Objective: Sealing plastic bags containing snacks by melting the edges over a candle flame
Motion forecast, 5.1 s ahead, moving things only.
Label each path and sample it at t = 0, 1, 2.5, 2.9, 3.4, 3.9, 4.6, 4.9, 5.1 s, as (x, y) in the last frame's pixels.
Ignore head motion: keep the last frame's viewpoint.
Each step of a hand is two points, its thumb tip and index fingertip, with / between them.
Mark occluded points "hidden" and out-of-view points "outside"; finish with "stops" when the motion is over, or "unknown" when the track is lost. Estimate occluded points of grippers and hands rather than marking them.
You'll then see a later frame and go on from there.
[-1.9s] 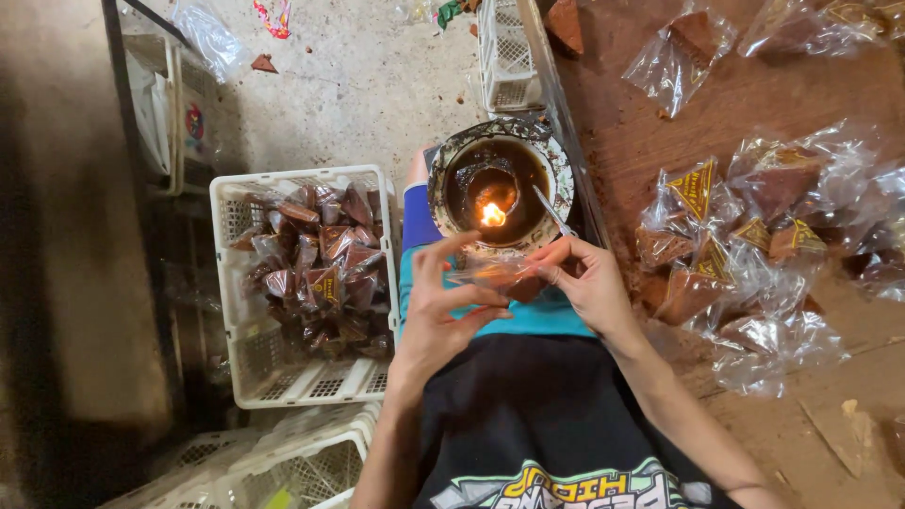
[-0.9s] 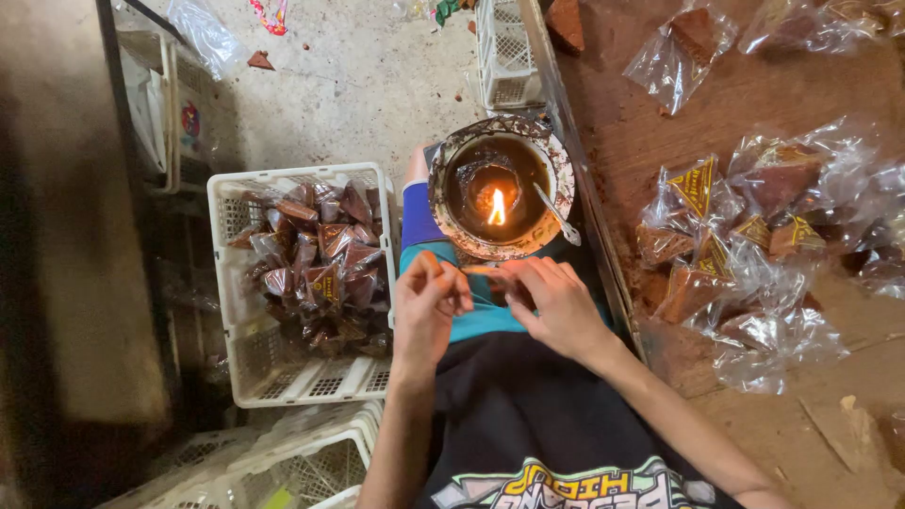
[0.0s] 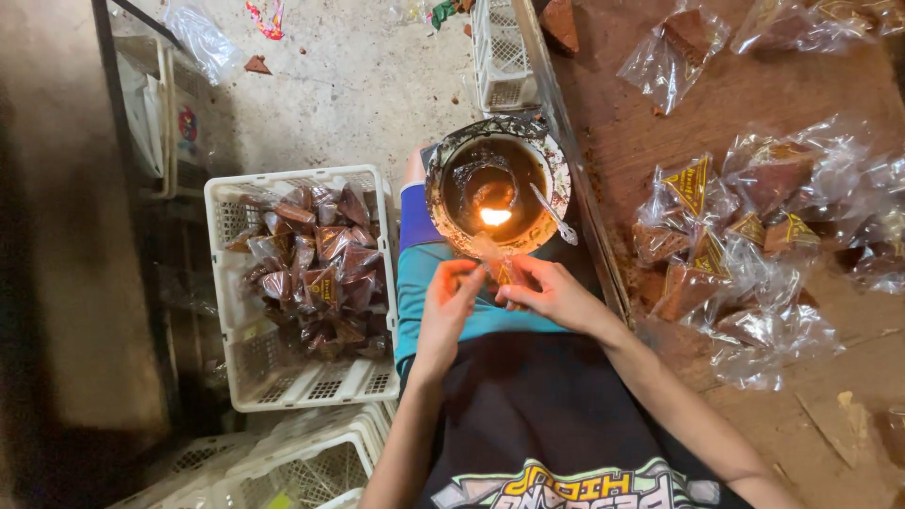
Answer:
triangular brown snack in clear bag: (503, 271) (403, 300) hidden hidden hidden hidden hidden hidden hidden
triangular brown snack in clear bag: (687, 191) (687, 191) (508, 275) (513, 279) (504, 278) (515, 266) (508, 272) (509, 285) (525, 276)
left hand: (481, 270)/(475, 272) (423, 310)/(410, 292) (494, 283)/(492, 264) (479, 280)/(479, 304) (458, 276)/(442, 291) (429, 269)/(416, 290) (473, 261)/(479, 260) (492, 272)/(493, 280) (508, 294)/(497, 305)
right hand: (494, 293)/(508, 293) (581, 247)/(586, 205) (529, 272)/(542, 271) (548, 252)/(558, 257) (504, 295)/(511, 264) (512, 278)/(513, 261) (519, 277)/(507, 253) (518, 289)/(505, 263) (529, 281)/(527, 243)

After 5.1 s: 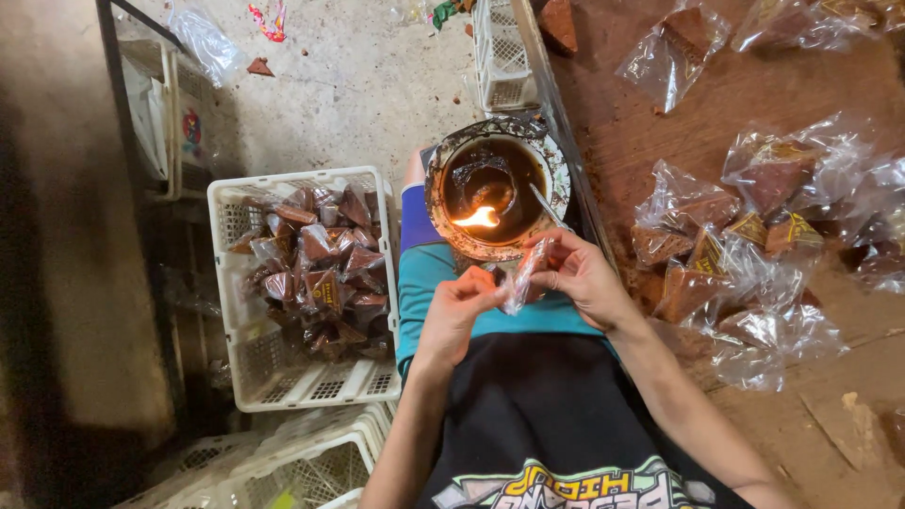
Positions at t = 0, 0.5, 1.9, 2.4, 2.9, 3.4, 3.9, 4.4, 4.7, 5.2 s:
triangular brown snack in clear bag: (523, 277) (477, 299) hidden hidden hidden hidden hidden hidden hidden hidden
triangular brown snack in clear bag: (699, 206) (699, 206) (509, 250) (509, 264) (508, 289) (504, 274) (501, 276) (501, 294) (502, 301) (508, 279)
left hand: (506, 295)/(495, 306) (478, 310)/(478, 294) (470, 250)/(439, 260) (483, 273)/(480, 262) (492, 300)/(465, 324) (413, 273)/(400, 291) (448, 270)/(451, 275) (483, 297)/(475, 311) (495, 299)/(472, 313) (506, 317)/(472, 259)
right hand: (527, 282)/(525, 244) (527, 292)/(521, 271) (529, 266)/(531, 229) (533, 258)/(541, 252) (518, 285)/(524, 264) (499, 289)/(504, 263) (504, 286)/(502, 270) (509, 295)/(505, 267) (498, 311)/(495, 281) (515, 284)/(516, 259)

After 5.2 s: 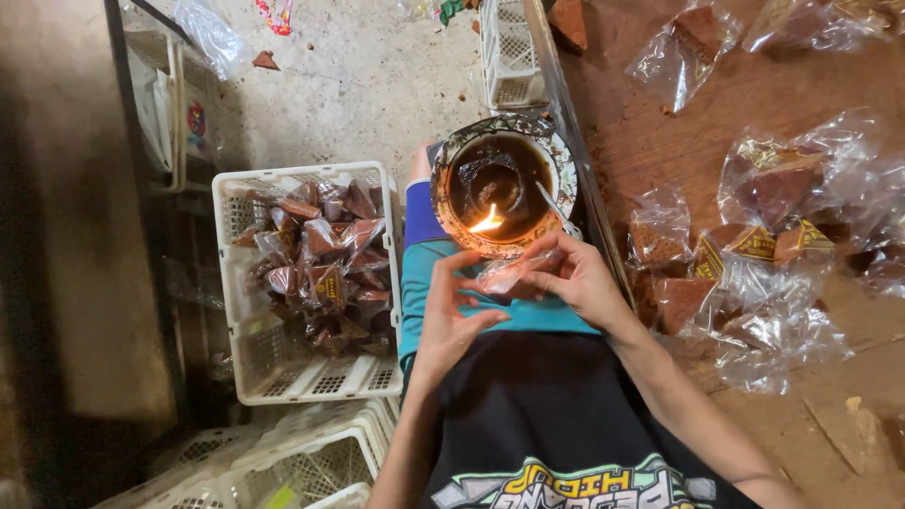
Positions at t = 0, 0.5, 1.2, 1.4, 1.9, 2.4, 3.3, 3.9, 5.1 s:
triangular brown snack in clear bag: (515, 276) (509, 266) (511, 257) (506, 269) (491, 275) (499, 260) (496, 281) (500, 245) (493, 284)
left hand: (512, 314)/(478, 256) (501, 267)/(503, 270) (488, 257)/(491, 254) (480, 254)/(480, 249) (489, 266)/(481, 270) (442, 330)/(444, 267) (496, 280)/(489, 257) (455, 267)/(460, 280) (499, 280)/(491, 257)
right hand: (520, 281)/(522, 256) (522, 257)/(520, 249) (522, 243)/(521, 243) (515, 256)/(516, 253) (496, 288)/(500, 277) (516, 263)/(520, 259) (511, 278)/(509, 284) (518, 249)/(519, 237) (513, 273)/(516, 285)

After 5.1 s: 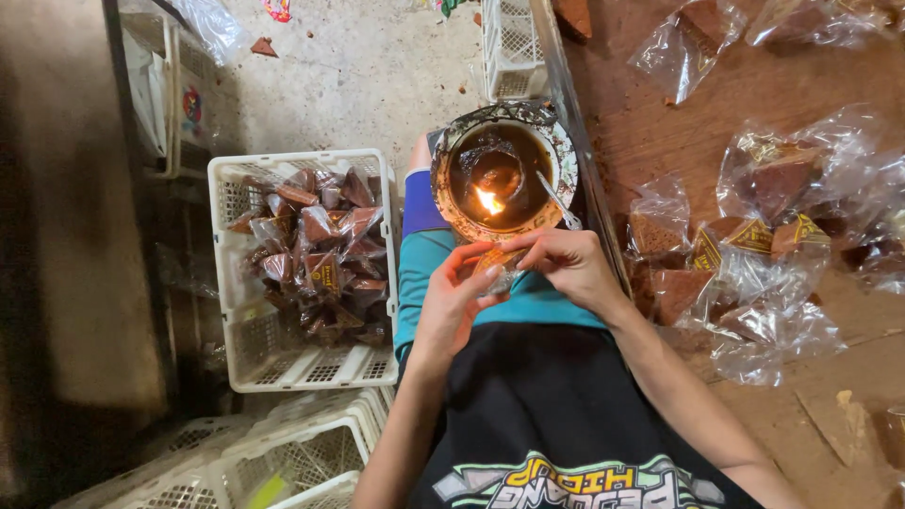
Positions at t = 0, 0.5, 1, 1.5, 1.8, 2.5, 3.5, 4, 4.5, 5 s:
triangular brown snack in clear bag: (496, 266) (496, 266) (497, 269) (475, 278) (335, 277) stops
triangular brown snack in clear bag: (656, 228) (656, 228) (656, 228) (656, 228) (656, 228) (667, 224) (516, 261) (519, 264) (503, 257) (510, 264)
left hand: (499, 266)/(492, 244) (492, 274)/(484, 249) (474, 266)/(480, 256) (478, 296)/(470, 269) (372, 302)/(346, 288) (523, 268)/(515, 269) (497, 265)/(499, 259) (499, 265)/(498, 288) (472, 245)/(455, 247) (503, 237)/(511, 243)
right hand: (514, 260)/(517, 272) (525, 257)/(521, 271) (520, 265)/(515, 278) (506, 281)/(506, 234) (645, 205)/(665, 179) (667, 246)/(677, 226) (525, 266)/(529, 238) (540, 246)/(554, 250) (513, 275)/(517, 254) (523, 262)/(500, 271)

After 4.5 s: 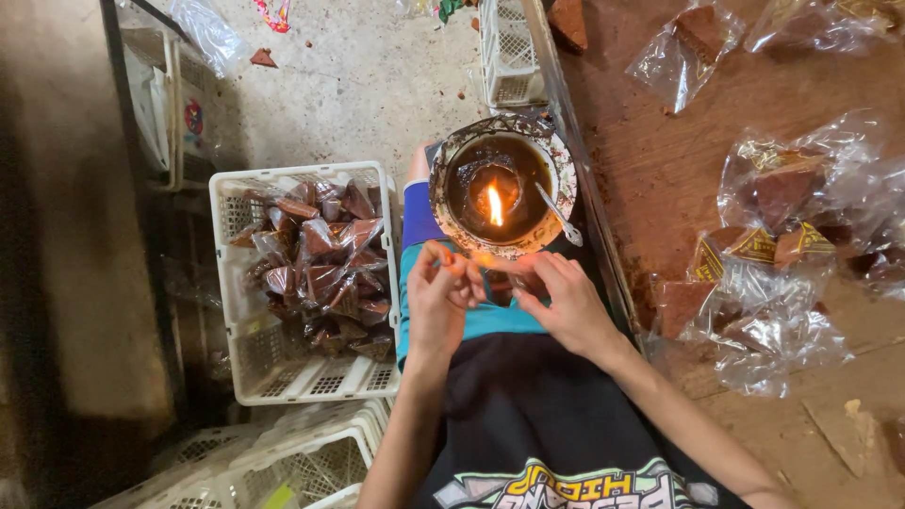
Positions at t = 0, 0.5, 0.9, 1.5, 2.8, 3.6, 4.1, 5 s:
triangular brown snack in clear bag: (502, 274) (509, 280) (507, 275) (508, 299) (355, 299) stops
empty clear bag with yellow label: (771, 160) (771, 160) (771, 160) (771, 160) (672, 191) (652, 177) stops
unwrapped triangular brown snack: (567, 23) (567, 23) (567, 23) (567, 23) (567, 23) (567, 23) (574, 15) (490, 293)
left hand: (470, 263)/(453, 265) (502, 253)/(510, 259) (502, 252)/(505, 254) (516, 295)/(499, 305) (447, 275)/(436, 268) (444, 278)/(439, 276) (443, 284)/(440, 281) (502, 301)/(493, 280)
right hand: (513, 292)/(516, 271) (522, 279)/(499, 288) (523, 284)/(508, 281) (514, 301)/(515, 273) (653, 226)/(667, 214) (703, 163)/(716, 128) (589, 41)/(598, 38) (637, 229)/(647, 199)

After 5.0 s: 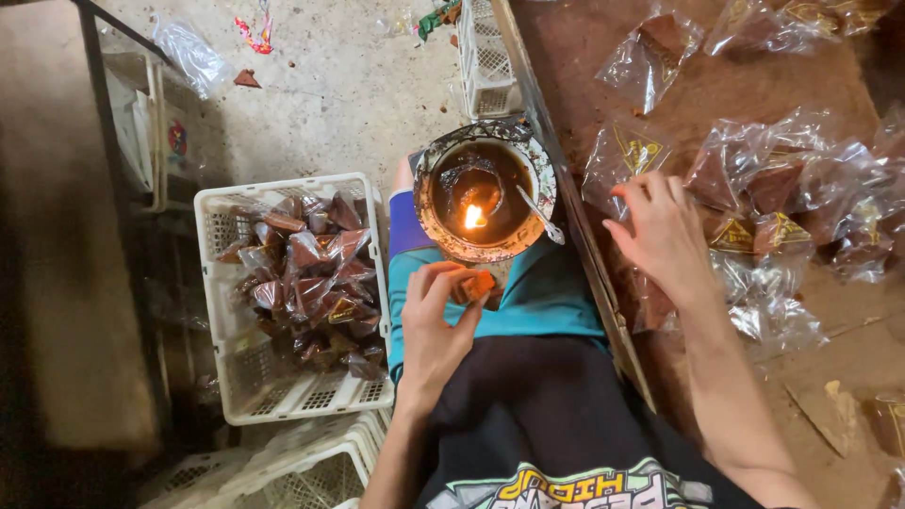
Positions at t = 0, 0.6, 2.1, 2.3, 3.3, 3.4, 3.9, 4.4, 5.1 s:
empty clear bag with yellow label: (629, 160) (636, 160) (629, 208) (629, 210) (635, 211) (636, 210) (625, 207) (590, 223) (595, 256)
unwrapped triangular brown snack: (475, 286) (520, 282) (526, 274) (523, 273) (526, 277) (524, 278) (540, 286) (557, 288) (541, 259)
left hand: (487, 296)/(477, 274) (517, 295)/(503, 270) (519, 277)/(503, 268) (517, 278)/(501, 268) (520, 282)/(504, 273) (519, 282)/(504, 272) (537, 301)/(519, 281) (562, 304)/(536, 288) (543, 279)/(522, 260)
right hand: (615, 223)/(622, 193) (624, 202)/(626, 201) (605, 255)/(606, 226) (604, 257)/(606, 230) (610, 257)/(606, 228) (609, 264)/(604, 230) (619, 238)/(623, 238) (582, 272)/(592, 270) (548, 298)/(551, 295)

